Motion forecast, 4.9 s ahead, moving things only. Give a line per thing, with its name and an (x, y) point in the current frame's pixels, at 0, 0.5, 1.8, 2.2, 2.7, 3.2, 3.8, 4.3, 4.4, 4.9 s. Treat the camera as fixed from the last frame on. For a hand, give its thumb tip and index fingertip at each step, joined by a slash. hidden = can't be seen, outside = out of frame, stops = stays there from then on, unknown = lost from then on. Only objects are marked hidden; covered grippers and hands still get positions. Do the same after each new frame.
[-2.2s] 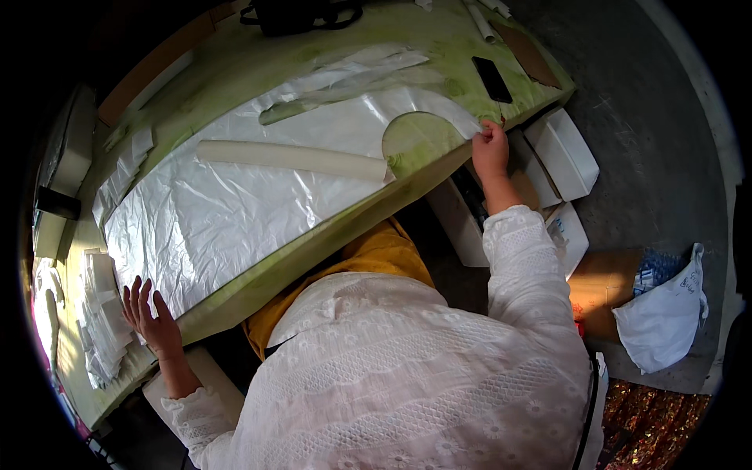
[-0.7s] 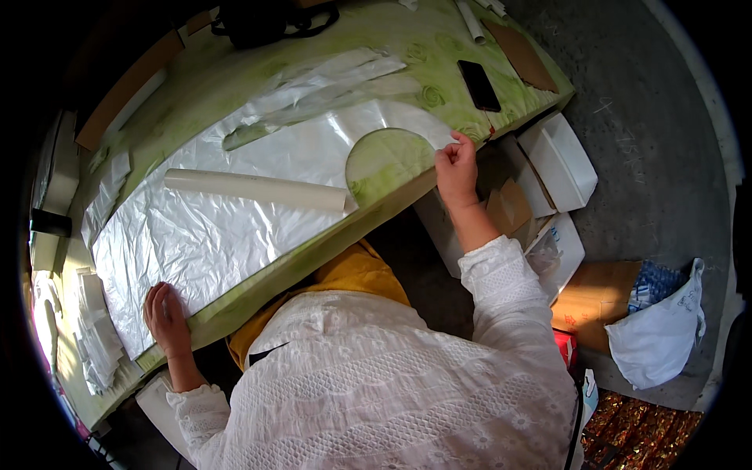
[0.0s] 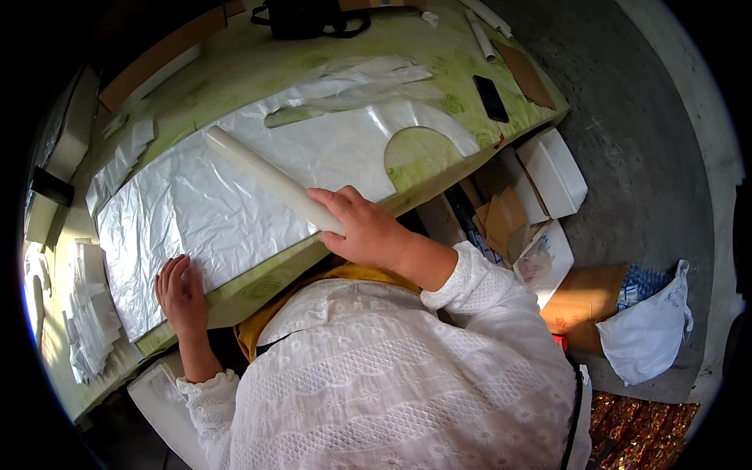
white rolling tube: (280, 182) (274, 183) (274, 199) (274, 199) (274, 199) (282, 190) (277, 185) (273, 190) (275, 192) (279, 193)
left hand: (191, 272)/(185, 261) (188, 269)/(183, 257) (176, 284)/(173, 274) (177, 283)/(173, 274) (183, 277)/(180, 269) (190, 272)/(186, 262) (302, 218)/(293, 188) (298, 226)/(287, 195) (300, 227)/(289, 196) (307, 228)/(294, 196)
right hand: (327, 235)/(315, 193) (313, 254)/(301, 216) (484, 116)/(511, 101) (487, 114)/(512, 98) (432, 145)/(443, 121) (333, 252)/(322, 225) (316, 257)/(314, 224) (374, 189)/(378, 169) (384, 175)/(390, 155) (368, 156)/(374, 133)

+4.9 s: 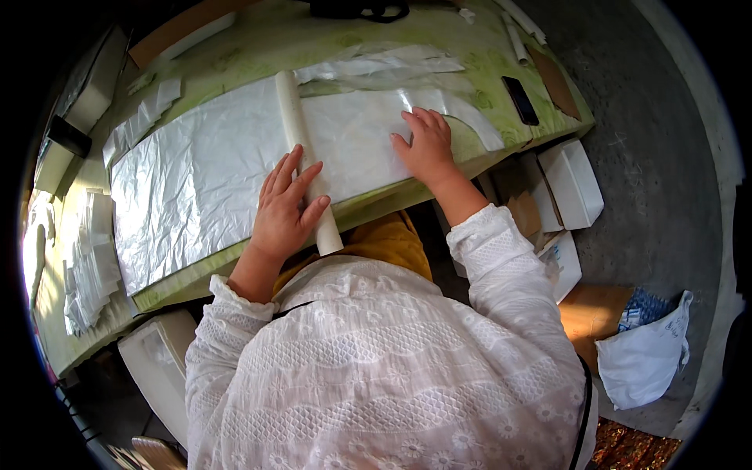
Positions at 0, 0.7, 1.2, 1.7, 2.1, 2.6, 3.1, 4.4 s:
white rolling tube: (303, 161) (304, 161) (305, 162) (297, 167) (284, 166) (285, 167) (268, 169) (236, 190)
translucent white plastic bag: (276, 153) (284, 154) (284, 150) (242, 165) (217, 172) (215, 177) (210, 173) (186, 193)
left hand: (326, 199)/(318, 166) (322, 197)/(314, 166) (318, 195)/(309, 166) (252, 143)/(259, 128) (169, 163)/(158, 156) (277, 178)/(271, 142) (279, 170)/(272, 150) (216, 235)/(211, 218)
right hand: (394, 138)/(403, 116) (367, 143)/(375, 119) (404, 116)/(407, 107) (287, 190)/(279, 176) (320, 241)/(313, 227) (318, 245)/(314, 230) (284, 220)/(280, 205) (230, 231)/(221, 214)

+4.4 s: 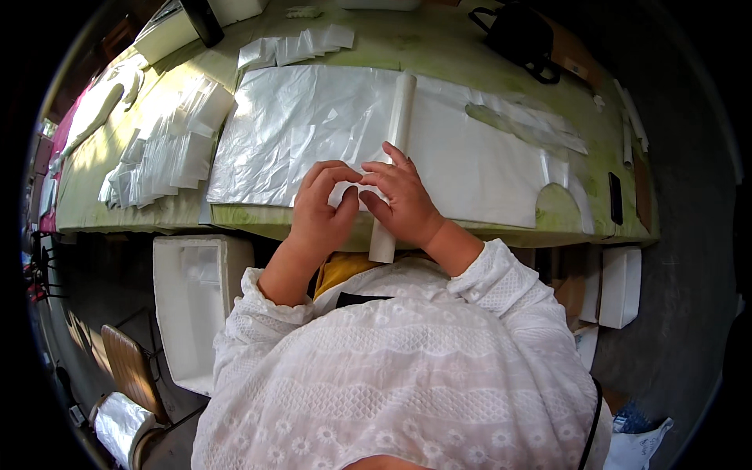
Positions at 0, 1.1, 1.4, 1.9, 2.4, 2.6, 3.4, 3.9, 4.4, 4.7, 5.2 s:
white rolling tube: (392, 164) (273, 138) (252, 126) (236, 129) (385, 167) (392, 170) (425, 193) (445, 153) (442, 125) (451, 134) (451, 134)
translucent white plastic bag: (323, 139) (267, 129) (254, 117) (244, 112) (380, 142) (386, 143) (357, 109) (360, 167) (372, 175) (385, 191) (386, 180)
left hand: (352, 194)/(357, 176) (289, 177)/(288, 138) (270, 153)/(258, 117) (253, 140)/(224, 120) (391, 157)/(357, 126) (405, 154)/(366, 119) (342, 85)/(332, 76) (371, 123)/(371, 119) (380, 247)/(383, 242) (399, 274)/(404, 257) (368, 225)/(392, 198)
right hand: (363, 197)/(361, 177) (407, 256)/(406, 252) (419, 255)/(418, 249) (423, 257)/(421, 253) (399, 246)/(402, 200) (401, 247)/(408, 197) (486, 293)/(470, 253) (490, 230)/(496, 195) (485, 178)/(488, 147) (412, 233)/(391, 209) (405, 212)/(399, 203)

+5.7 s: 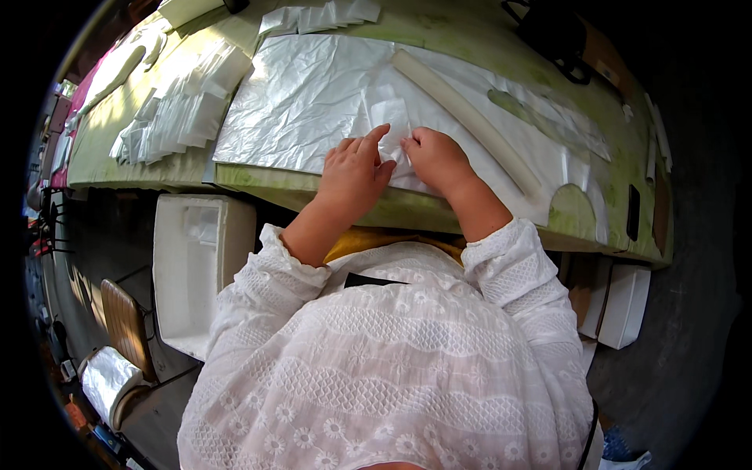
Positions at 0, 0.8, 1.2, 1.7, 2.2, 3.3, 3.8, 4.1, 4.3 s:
translucent white plastic bag: (391, 135) (408, 181) (410, 159) (405, 152) (406, 151) (233, 78) (216, 72) (230, 56) (230, 56)
left hand: (390, 168)/(381, 122) (381, 204)/(415, 177) (385, 181)/(391, 173) (386, 163)/(380, 158) (406, 171)/(410, 133) (235, 88)/(244, 71) (232, 79)/(228, 64) (235, 71)/(230, 47) (274, 72)/(275, 46)
right hand: (404, 141)/(412, 150) (442, 207)/(435, 188) (425, 185)/(426, 176) (415, 159)/(427, 165) (416, 157)/(419, 128) (420, 198)/(416, 177) (430, 201)/(426, 185) (507, 193)/(512, 178) (524, 189)/(535, 172)

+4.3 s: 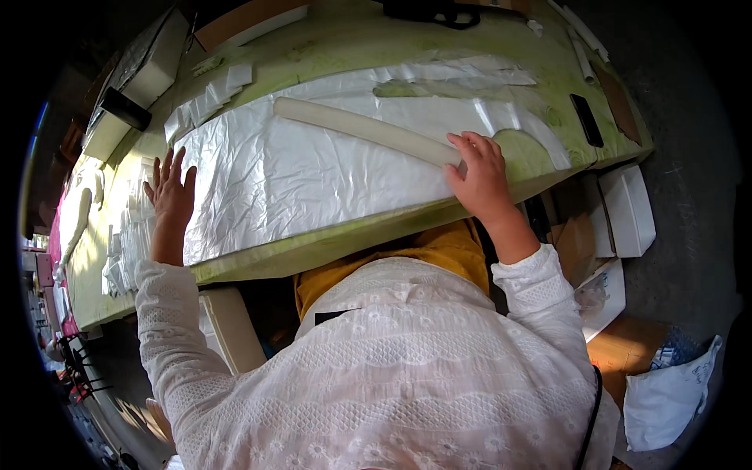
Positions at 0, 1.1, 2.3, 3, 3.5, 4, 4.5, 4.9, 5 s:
white rolling tube: (376, 130) (360, 180) (367, 183) (367, 183) (353, 183) (355, 178) (320, 185) stops
translucent white plastic bag: (347, 159) (347, 159) (348, 163) (314, 147) (307, 154) (303, 153) (290, 164) (277, 163) (275, 161)
left hand: (194, 171)/(185, 148) (375, 182)/(371, 153) (427, 193)/(423, 158) (247, 141)/(250, 136) (321, 159)/(319, 137) (338, 183)/(340, 138) (335, 194)/(333, 166) (293, 189)/(281, 165) (294, 185)/(295, 162)
right hand: (450, 164)/(452, 141) (451, 166)/(459, 135) (509, 152)/(525, 140) (417, 198)/(419, 171) (377, 253)/(370, 239) (364, 257)/(357, 240) (393, 140)/(396, 112) (309, 209)/(292, 176) (308, 219)/(292, 197)

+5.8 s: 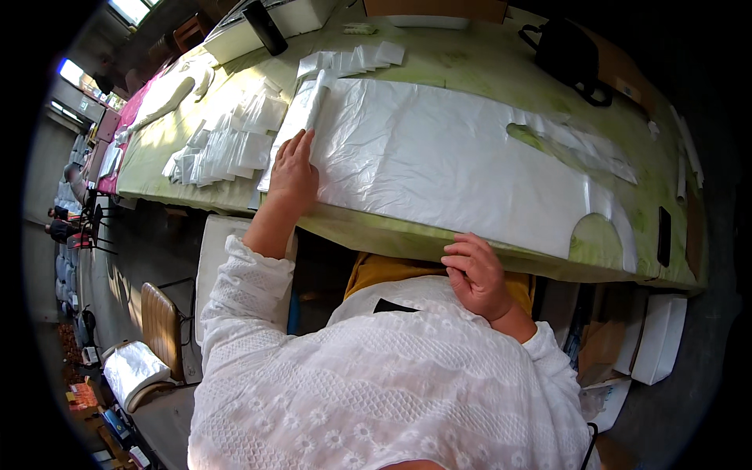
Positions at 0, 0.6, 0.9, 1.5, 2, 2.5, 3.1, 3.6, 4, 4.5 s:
white rolling tube: (300, 147) (315, 164) (392, 210) (407, 201) (455, 187) (450, 182) (539, 244) (495, 168) (528, 181) (528, 181)
translucent white plastic bag: (305, 123) (317, 129) (397, 168) (412, 176) (458, 152) (431, 125) (423, 145) (424, 206) (437, 206) (449, 211)
left hand: (310, 164)/(308, 132) (316, 158)/(311, 137) (398, 220)/(395, 193) (401, 260)/(389, 220) (447, 183)/(421, 144) (451, 123)/(427, 94) (432, 129)/(439, 122) (421, 219)/(425, 214) (426, 271)/(431, 266) (424, 222)/(454, 194)
right hand: (451, 268)/(448, 262) (459, 260)/(456, 251) (438, 234)/(425, 227) (415, 233)/(404, 237) (451, 230)/(451, 214) (463, 250)/(458, 243) (534, 320)/(544, 285) (528, 228)/(536, 189) (472, 252)/(458, 213) (453, 240)/(449, 230)

